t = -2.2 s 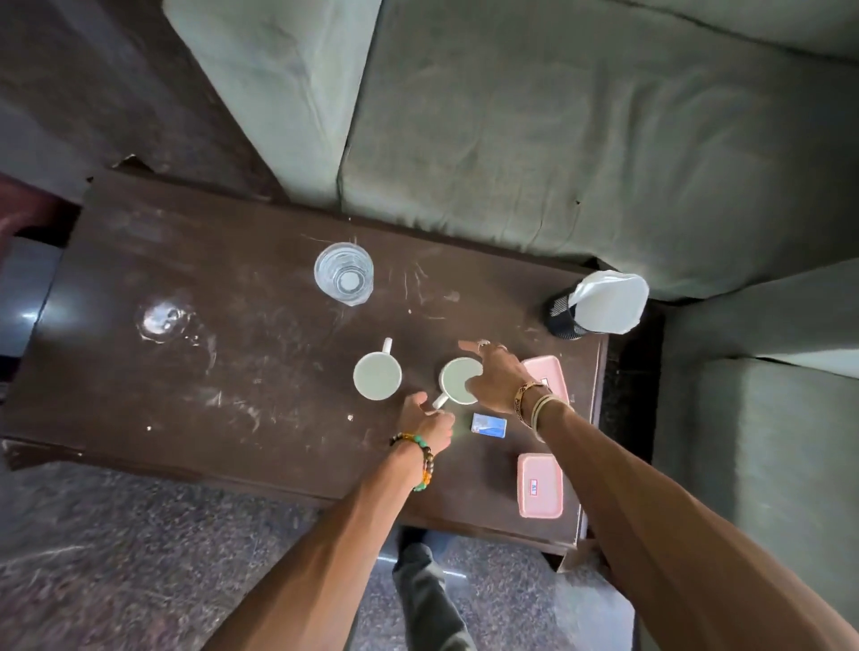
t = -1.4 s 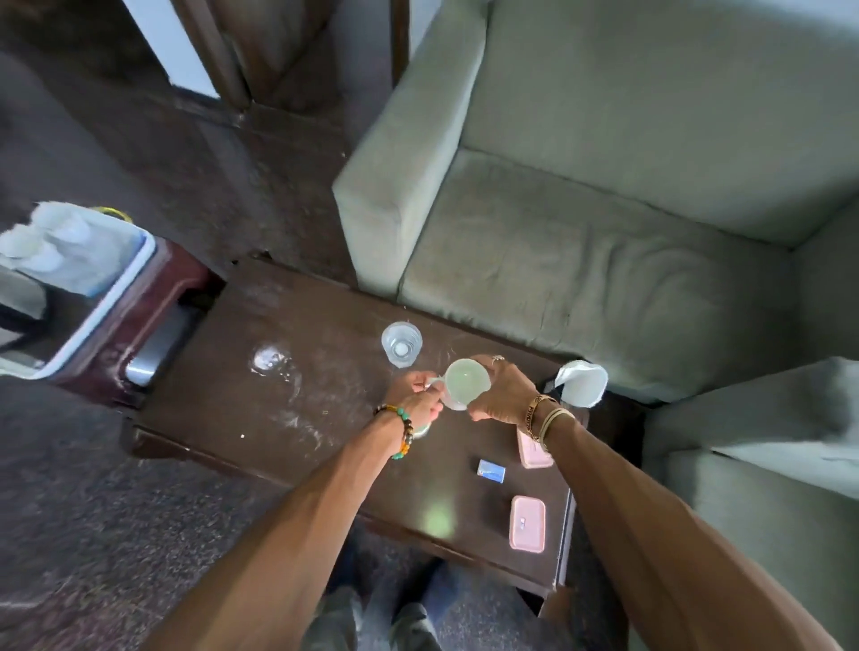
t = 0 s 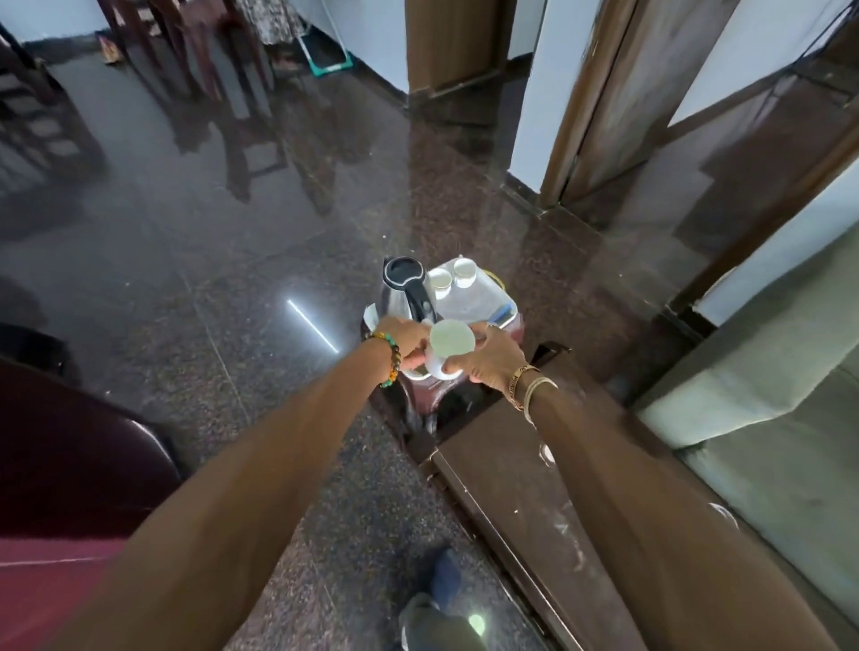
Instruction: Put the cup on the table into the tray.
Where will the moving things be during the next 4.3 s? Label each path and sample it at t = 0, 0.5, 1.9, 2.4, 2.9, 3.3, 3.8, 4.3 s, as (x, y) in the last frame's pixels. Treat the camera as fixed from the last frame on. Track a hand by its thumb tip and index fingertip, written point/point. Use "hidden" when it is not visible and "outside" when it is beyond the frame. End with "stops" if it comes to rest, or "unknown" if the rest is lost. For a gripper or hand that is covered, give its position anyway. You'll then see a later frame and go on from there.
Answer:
white cup with handle: (451, 344) (475, 282) (488, 295) stops
left hand: (428, 332)/(427, 332) (458, 263)/(459, 263) (480, 279)/(479, 279) (474, 278)/(474, 284) (507, 248)/(516, 245) (563, 264)/(570, 264) (703, 446)/(699, 449) outside
right hand: (440, 368)/(459, 336) (461, 289)/(484, 271) (476, 294)/(495, 290) (479, 301)/(501, 292) (530, 262)/(548, 267) (576, 288)/(595, 301) (702, 500)/(726, 517) outside

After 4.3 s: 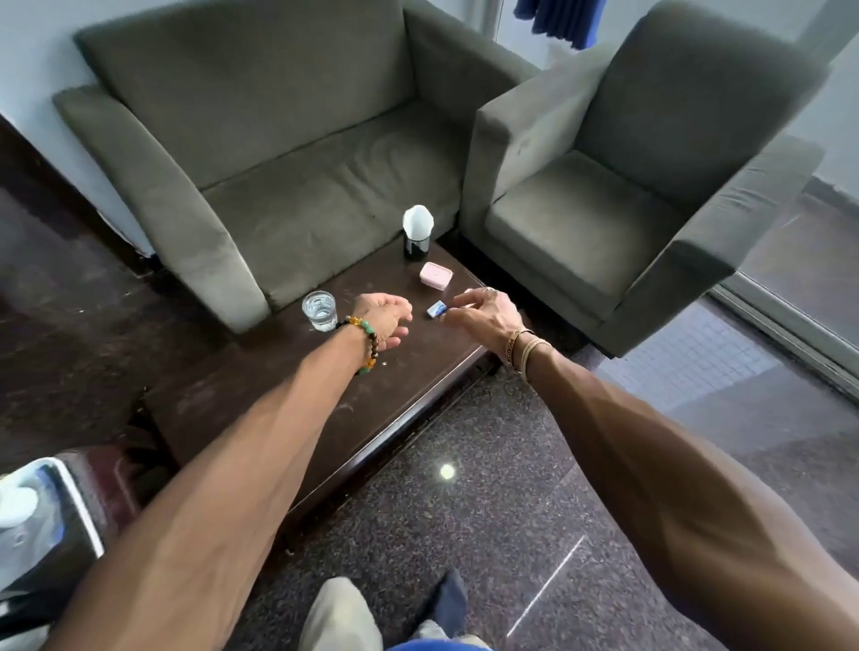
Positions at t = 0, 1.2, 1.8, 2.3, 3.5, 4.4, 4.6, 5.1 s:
white cup with handle: (371, 328) (371, 328) (371, 328) (376, 328) (200, 372) outside outside outside
left hand: (409, 307)/(410, 307) (391, 281)/(393, 276) (367, 331)/(355, 337) (376, 348)/(362, 338) (228, 384)/(189, 389) outside outside outside
right hand: (439, 318)/(450, 309) (407, 282)/(412, 279) (394, 318)/(386, 303) (385, 340)/(374, 321) (229, 390)/(193, 370) outside outside (5, 559)/outside

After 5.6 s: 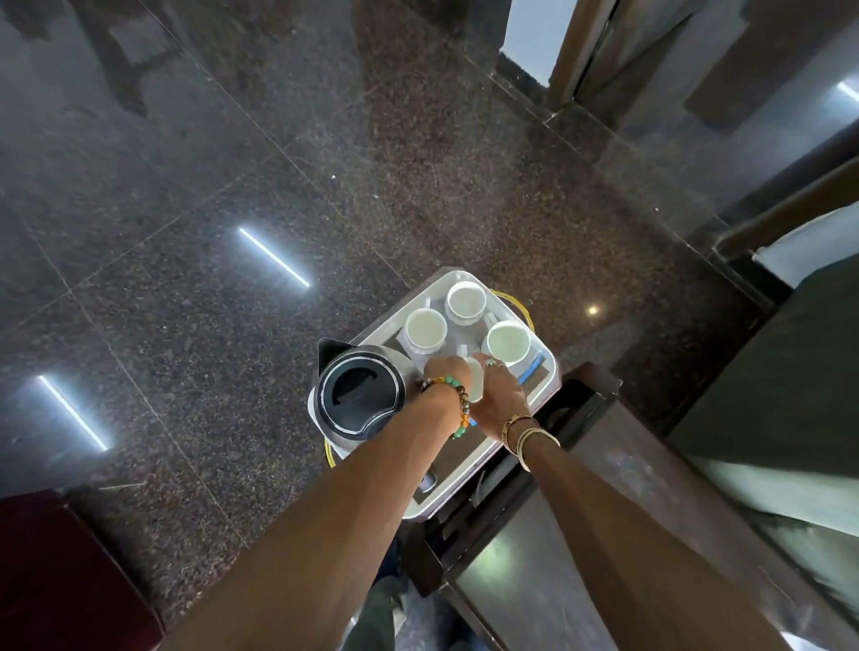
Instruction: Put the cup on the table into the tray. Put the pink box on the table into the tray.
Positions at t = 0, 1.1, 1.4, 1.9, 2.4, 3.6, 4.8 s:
left hand: (456, 368)/(453, 350) (626, 451)/(598, 418) (774, 526)/(732, 485) outside outside outside outside
right hand: (458, 398)/(465, 366) (637, 575)/(661, 504) outside/(833, 605) outside outside outside outside

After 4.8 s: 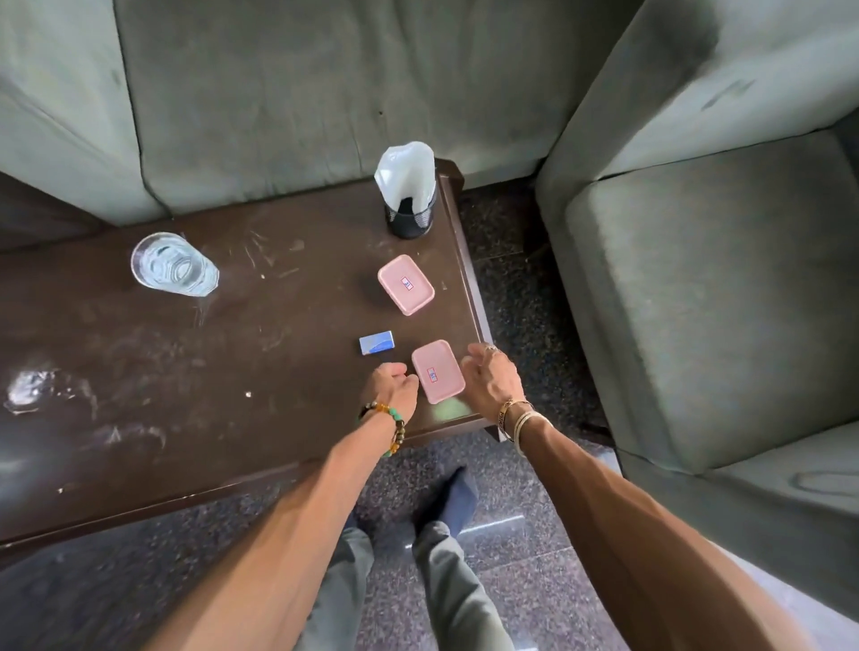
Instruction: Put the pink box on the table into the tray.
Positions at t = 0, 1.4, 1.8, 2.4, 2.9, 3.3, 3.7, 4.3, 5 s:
pink lidded box: (438, 370) outside hidden outside outside outside outside outside outside
left hand: (413, 377)/(406, 369) outside unknown
right hand: (471, 361)/(468, 357) outside unknown

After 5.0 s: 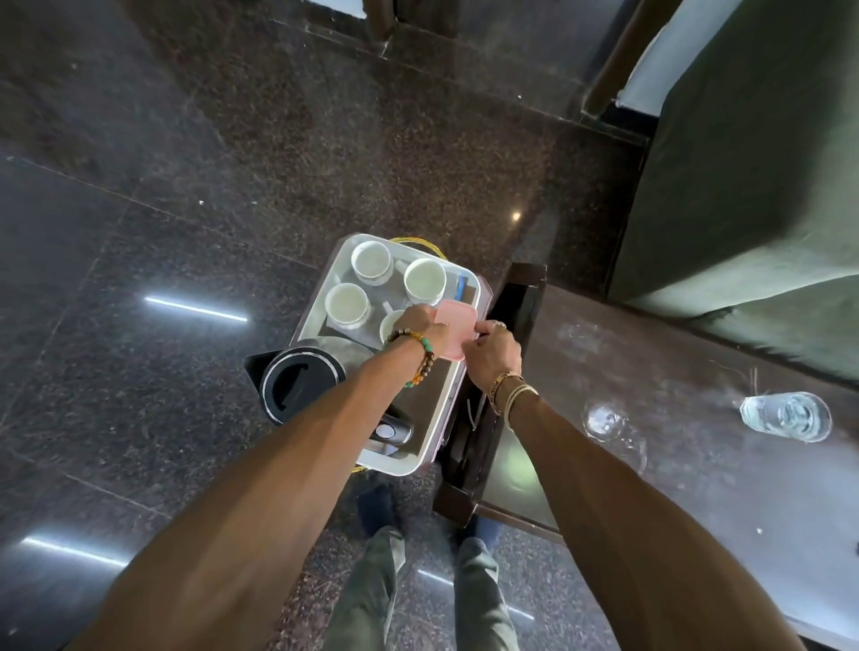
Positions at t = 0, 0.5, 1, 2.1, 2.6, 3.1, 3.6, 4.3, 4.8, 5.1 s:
left hand: (439, 330)/(433, 313) (445, 321)/(438, 306) (443, 331)/(435, 318) outside unknown
right hand: (474, 344)/(473, 327) (471, 336)/(471, 322) (467, 343)/(480, 332) outside unknown

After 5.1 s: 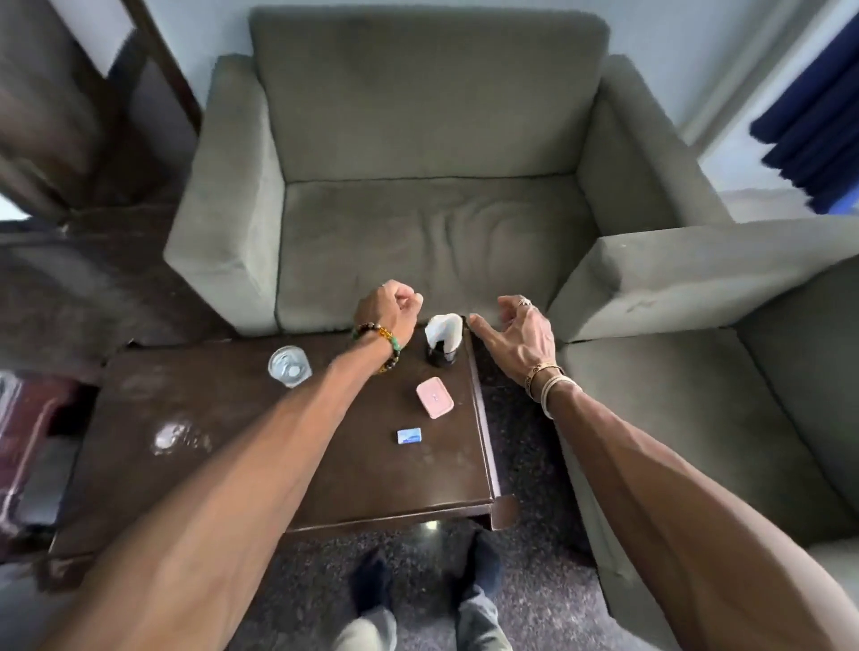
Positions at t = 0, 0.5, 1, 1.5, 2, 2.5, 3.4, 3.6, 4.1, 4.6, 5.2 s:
pink lidded box: (435, 397) (435, 397) (435, 397) (433, 399) (366, 356) (114, 419) outside outside outside outside outside
left hand: (417, 293)/(413, 297) (411, 357)/(410, 355) (419, 394)/(414, 397) (419, 396)/(417, 398) (350, 364)/(345, 358) (88, 436)/(84, 421) outside outside outside outside outside
right hand: (471, 315)/(498, 304) (447, 350)/(462, 341) (436, 385)/(450, 375) (441, 392)/(439, 391) (380, 352)/(371, 348) (133, 413)/(122, 409) outside outside outside outside outside

